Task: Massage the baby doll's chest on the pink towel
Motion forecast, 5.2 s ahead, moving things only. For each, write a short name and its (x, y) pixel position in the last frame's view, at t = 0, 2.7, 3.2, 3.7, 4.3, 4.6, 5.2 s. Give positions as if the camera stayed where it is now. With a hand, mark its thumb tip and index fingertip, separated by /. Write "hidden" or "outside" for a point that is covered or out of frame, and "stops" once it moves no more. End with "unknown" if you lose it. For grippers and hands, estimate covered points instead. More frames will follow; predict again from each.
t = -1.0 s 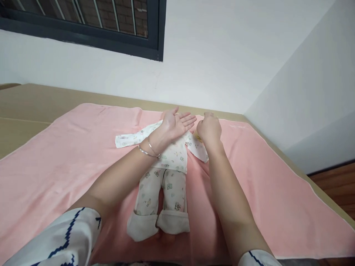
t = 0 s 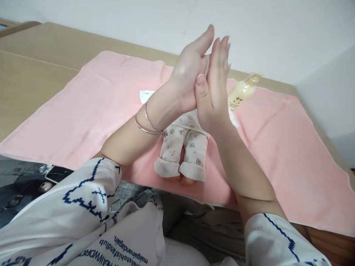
baby doll in white printed pajamas: (189, 123) (189, 123) (189, 123) (188, 130) stops
left hand: (204, 29)/(218, 53) (204, 39)/(209, 47) (195, 83)/(191, 93) (188, 89)/(187, 95) (188, 84)/(189, 87) (188, 85)/(188, 85) (194, 87)/(190, 95)

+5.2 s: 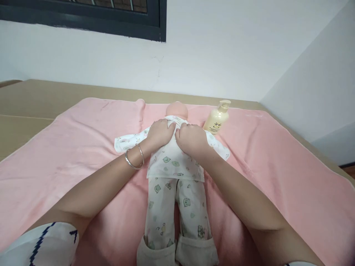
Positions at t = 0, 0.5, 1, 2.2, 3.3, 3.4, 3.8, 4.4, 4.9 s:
left hand: (172, 121)/(170, 127) (175, 124)/(171, 128) (174, 124)/(172, 127) (170, 128)/(172, 134) (173, 125)/(172, 127) (173, 125)/(172, 126) (174, 129)/(174, 131) (174, 125)/(170, 129) (173, 124)/(171, 127)
right hand: (180, 129)/(182, 133) (182, 134)/(182, 136) (180, 125)/(182, 125) (178, 124)/(182, 125) (179, 125)/(181, 124) (178, 125)/(180, 124) (179, 125)/(182, 122) (182, 125)/(181, 129) (182, 131)/(179, 133)

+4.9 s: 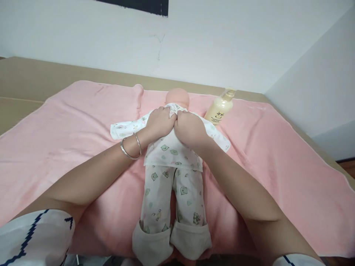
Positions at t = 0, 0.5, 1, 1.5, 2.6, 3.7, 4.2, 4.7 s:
right hand: (182, 119)/(178, 122) (181, 111)/(183, 113) (180, 114)/(180, 118) (181, 111)/(182, 115) (179, 112)/(180, 114) (179, 109)/(182, 111) (179, 112)/(180, 121) (177, 106)/(180, 116)

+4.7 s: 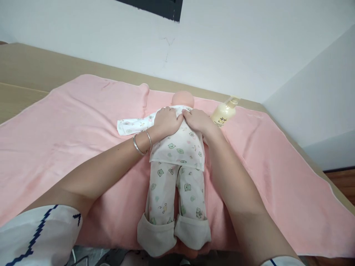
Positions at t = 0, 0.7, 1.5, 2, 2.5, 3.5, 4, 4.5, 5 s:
left hand: (179, 113)/(174, 116) (177, 115)/(176, 115) (177, 114)/(178, 116) (177, 113)/(175, 117) (177, 112)/(175, 111) (179, 116)/(180, 119) (177, 111)/(175, 117) (179, 113)/(178, 116) (176, 111)/(174, 116)
right hand: (183, 108)/(185, 118) (182, 109)/(184, 117) (184, 112)/(185, 117) (184, 118)/(182, 123) (185, 112)/(187, 113) (185, 111)/(185, 118) (184, 113)/(184, 117) (185, 111)/(186, 117) (185, 115)/(184, 118)

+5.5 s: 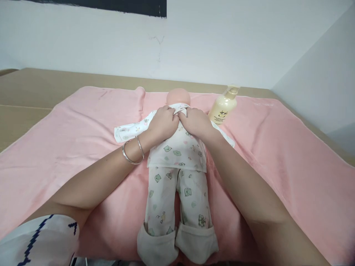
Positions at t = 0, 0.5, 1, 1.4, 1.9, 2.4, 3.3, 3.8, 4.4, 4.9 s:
left hand: (175, 114)/(176, 120) (174, 111)/(172, 116) (174, 111)/(173, 113) (172, 114)/(174, 114) (172, 113)/(172, 112) (173, 114)/(176, 113) (172, 113)/(172, 114) stops
right hand: (180, 111)/(183, 116) (180, 113)/(184, 115) (179, 112)/(183, 114) (179, 112)/(183, 116) (180, 112)/(185, 114) (181, 111)/(183, 114) (179, 112)/(183, 111) (179, 110)/(184, 111) (181, 110)/(181, 112) (182, 112)/(177, 111)

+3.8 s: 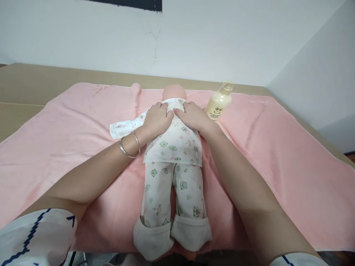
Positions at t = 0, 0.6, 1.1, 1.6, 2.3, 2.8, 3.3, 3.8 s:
left hand: (168, 111)/(169, 111) (167, 110)/(168, 113) (167, 109)/(168, 113) (166, 110)/(169, 110) (165, 109)/(170, 110) (167, 108)/(170, 108) (193, 66)/(210, 77) (196, 62)/(215, 77)
right hand: (175, 107)/(180, 108) (177, 106)/(177, 108) (178, 108)/(173, 107) (178, 108)/(169, 103) (173, 110)/(169, 101) (204, 85)/(195, 75) (212, 77)/(215, 66) (217, 77)/(207, 88)

